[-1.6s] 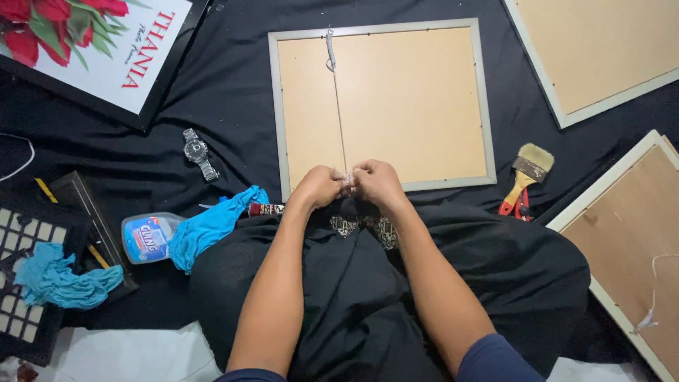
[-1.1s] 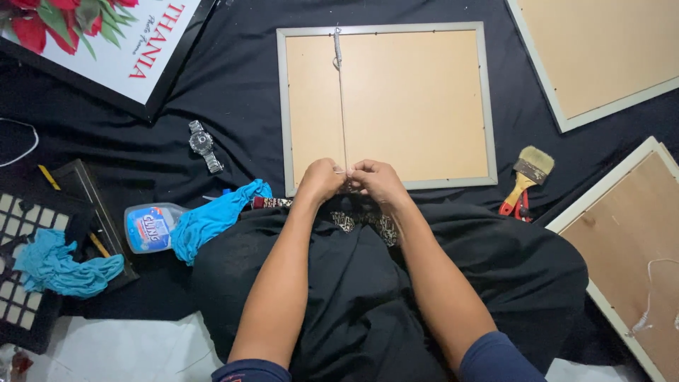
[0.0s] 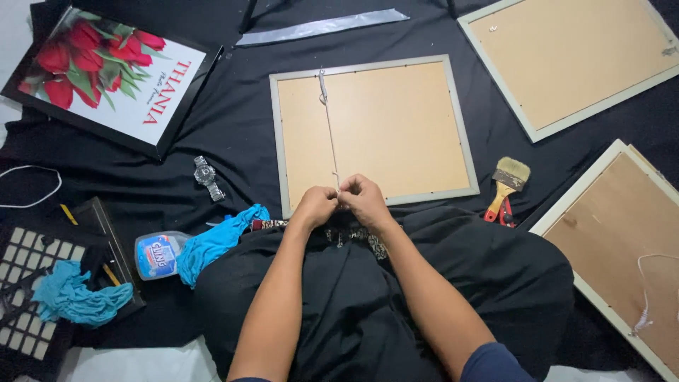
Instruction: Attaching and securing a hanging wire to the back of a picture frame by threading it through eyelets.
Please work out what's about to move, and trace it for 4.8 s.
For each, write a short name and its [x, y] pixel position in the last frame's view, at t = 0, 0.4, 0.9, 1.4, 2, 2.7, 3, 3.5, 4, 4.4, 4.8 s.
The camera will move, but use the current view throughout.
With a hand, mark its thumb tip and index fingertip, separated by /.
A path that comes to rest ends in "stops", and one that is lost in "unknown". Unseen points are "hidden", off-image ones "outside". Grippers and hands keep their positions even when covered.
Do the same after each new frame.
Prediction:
right hand: [337, 195]/[341, 190] [339, 195]/[341, 193] [340, 189]/[343, 191] [345, 205]/[345, 204] [339, 210]/[340, 217] [335, 200]/[330, 190] [333, 201]/[336, 199] [335, 224]/[337, 228] [349, 200]/[345, 195] [341, 204]/[335, 201] [338, 202]/[335, 195]

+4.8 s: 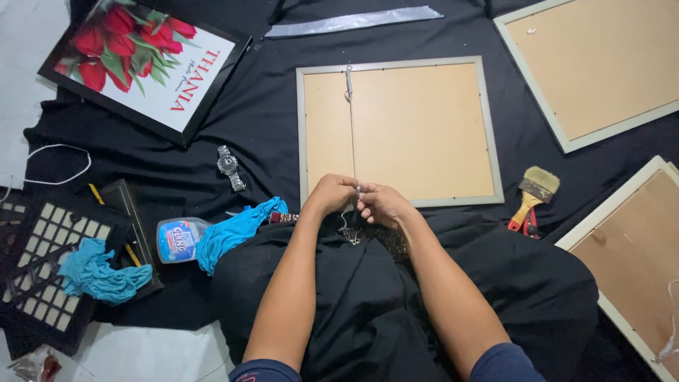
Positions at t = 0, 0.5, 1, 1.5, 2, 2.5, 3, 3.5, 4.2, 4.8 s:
left hand: [348, 198]/[362, 193] [363, 198]/[356, 190] [349, 203]/[356, 201] [351, 199]/[357, 198] [358, 204]/[361, 199] [350, 197]/[359, 197] [352, 198]/[362, 191] [358, 192]/[361, 194] [348, 193]/[357, 192] [333, 187]/[323, 178]
right hand: [358, 197]/[355, 190] [356, 215]/[365, 221] [366, 201]/[366, 203] [363, 201]/[365, 203] [366, 203]/[369, 215] [360, 204]/[354, 201] [365, 194]/[366, 194] [399, 172]/[384, 173] [356, 197]/[354, 190] [355, 191]/[358, 184]

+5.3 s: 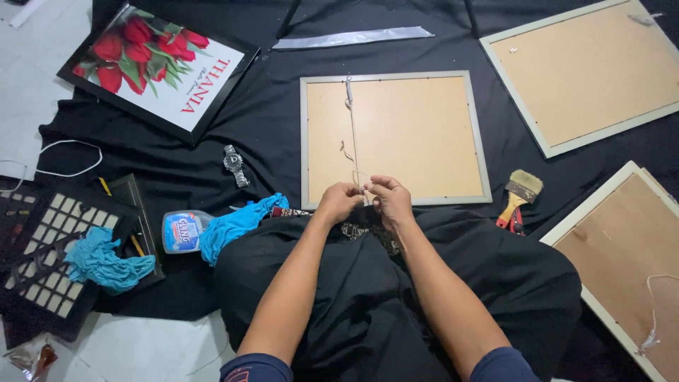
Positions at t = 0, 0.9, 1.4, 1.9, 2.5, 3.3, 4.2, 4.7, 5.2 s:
left hand: [361, 201]/[361, 199] [360, 193]/[358, 198] [363, 192]/[363, 197] [359, 196]/[358, 202] [351, 185]/[355, 190] [357, 193]/[359, 198] [360, 192]/[361, 196] [363, 192]/[366, 197] [362, 200]/[363, 201]
right hand: [368, 186]/[373, 178] [367, 188]/[361, 175] [365, 193]/[362, 196] [369, 208]/[368, 210] [386, 199]/[380, 203] [383, 168]/[362, 178] [374, 176]/[357, 182] [376, 173]/[357, 184] [373, 208]/[374, 212]

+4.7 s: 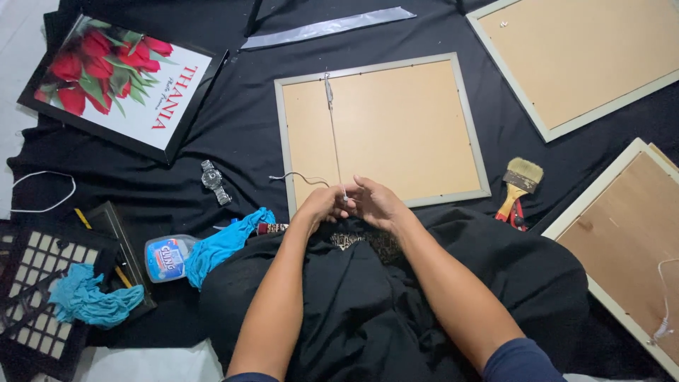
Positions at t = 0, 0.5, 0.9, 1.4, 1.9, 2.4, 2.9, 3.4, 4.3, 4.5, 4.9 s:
left hand: [346, 193]/[351, 196] [347, 201]/[349, 200] [339, 190]/[342, 196] [342, 191]/[343, 193] [350, 167]/[352, 202] [341, 163]/[354, 202] [342, 167]/[353, 200] [346, 205]/[354, 201] [352, 194]/[349, 195] [355, 193]/[353, 202] [365, 200]/[363, 206]
right hand: [357, 172]/[339, 185] [361, 206]/[363, 210] [381, 204]/[370, 214] [354, 185]/[347, 180] [358, 170]/[344, 185] [357, 178]/[349, 182] [361, 187]/[351, 190] [366, 208]/[371, 217] [356, 186]/[349, 193] [356, 180]/[350, 187] [361, 182]/[361, 174]

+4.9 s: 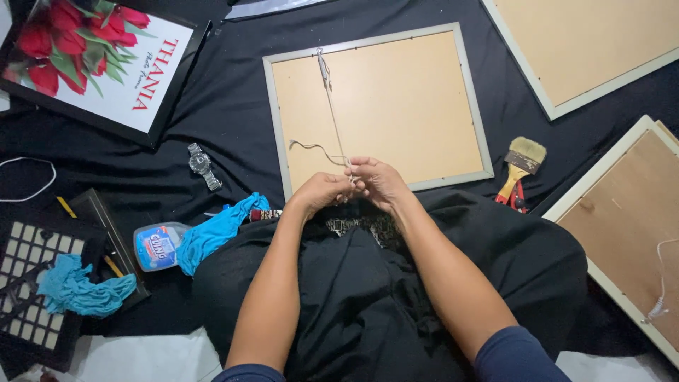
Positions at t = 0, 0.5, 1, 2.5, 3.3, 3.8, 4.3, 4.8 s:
white hanging cord: [337, 136] [338, 149] [339, 170] [438, 113] [425, 119] [425, 119] [425, 119] [427, 104]
gray-edged picture frame: [376, 111] [376, 111] [376, 111] [376, 111] [375, 114] [386, 131] [362, 122] [362, 122]
left hand: [357, 186]/[354, 193] [344, 192]/[342, 189] [304, 167]/[307, 158] [284, 163]/[278, 152] [299, 189]/[275, 174] [318, 195]/[287, 180] [291, 96]/[289, 91] [326, 104]/[325, 101]
right hand: [352, 167]/[352, 159] [365, 177]/[369, 170] [394, 169]/[390, 160] [579, 135]/[568, 149] [475, 161]/[496, 137] [496, 178]/[511, 173] [509, 123]/[523, 118] [348, 54]/[354, 55]

